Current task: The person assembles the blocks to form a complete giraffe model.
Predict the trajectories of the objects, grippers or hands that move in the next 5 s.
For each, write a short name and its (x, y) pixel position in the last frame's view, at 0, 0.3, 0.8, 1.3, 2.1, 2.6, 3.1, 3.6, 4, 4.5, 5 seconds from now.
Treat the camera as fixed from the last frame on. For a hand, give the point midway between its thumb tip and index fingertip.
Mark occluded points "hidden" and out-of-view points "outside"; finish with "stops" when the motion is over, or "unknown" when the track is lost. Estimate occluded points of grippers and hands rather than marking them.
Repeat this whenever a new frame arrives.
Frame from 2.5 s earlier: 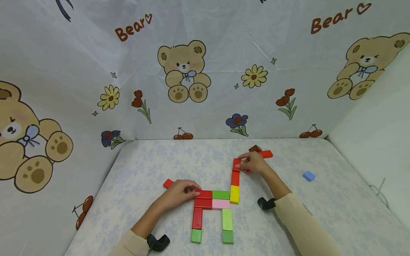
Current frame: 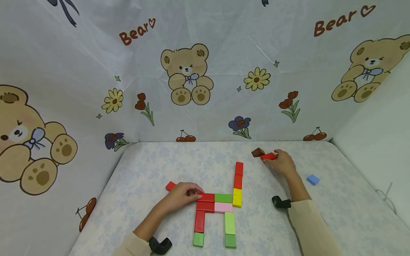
red rectangular block: (268, 156) (269, 157) (270, 156) (266, 151) (248, 152) (243, 155) (243, 156) (241, 156) stops
right hand: (274, 157) (274, 159) (275, 157) (270, 152) (252, 153) (246, 154) (247, 153) (245, 155) stops

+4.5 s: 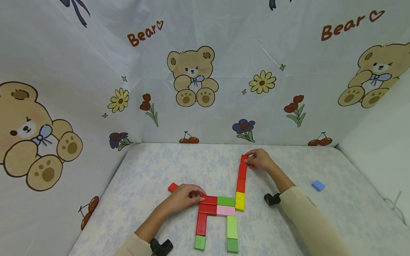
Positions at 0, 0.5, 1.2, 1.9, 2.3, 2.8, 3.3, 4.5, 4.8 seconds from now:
small blue block: (318, 186) (318, 186) (318, 186) (318, 186) (318, 186) (317, 185) (310, 177) (262, 157) (253, 153)
right hand: (248, 159) (247, 158) (275, 157) (312, 168) (325, 181) (324, 188) (315, 179) (267, 160) (258, 155)

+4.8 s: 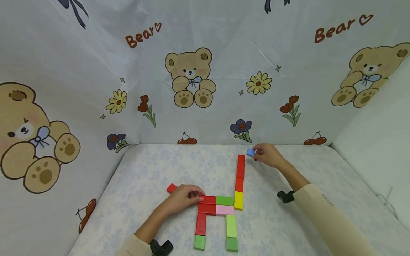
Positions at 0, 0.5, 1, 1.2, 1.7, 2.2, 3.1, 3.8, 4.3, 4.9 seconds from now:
small blue block: (250, 152) (244, 148) (243, 151) stops
right hand: (255, 155) (248, 150) (248, 152) (248, 153) (247, 151) (246, 151) (247, 151) (264, 148) (263, 155) (262, 157)

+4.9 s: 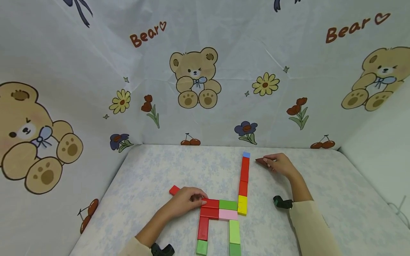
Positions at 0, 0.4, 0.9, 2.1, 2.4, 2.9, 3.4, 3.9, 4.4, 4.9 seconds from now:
brown trapezoid block: (262, 161) (263, 161) (261, 158) (257, 157) stops

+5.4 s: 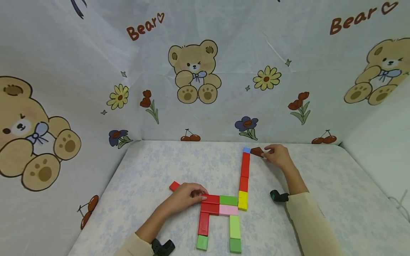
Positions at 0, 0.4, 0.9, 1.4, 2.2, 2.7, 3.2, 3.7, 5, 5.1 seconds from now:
red rectangular block: (174, 186) (174, 186) (174, 186) (174, 186) (174, 186) (176, 188) (178, 189) (182, 194) (193, 201) (193, 201)
left hand: (210, 198) (210, 199) (210, 199) (210, 199) (210, 200) (198, 188) (179, 190) (184, 197) (197, 204) (197, 204)
right hand: (267, 152) (269, 149) (262, 166) (244, 193) (236, 210) stops

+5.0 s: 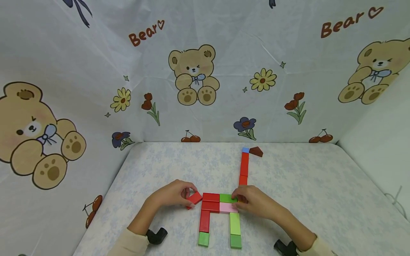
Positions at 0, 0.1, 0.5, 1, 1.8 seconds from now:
left hand: (197, 202) (198, 202) (198, 203) (198, 202) (188, 184)
right hand: (235, 205) (235, 205) (235, 205) (235, 205) (241, 196)

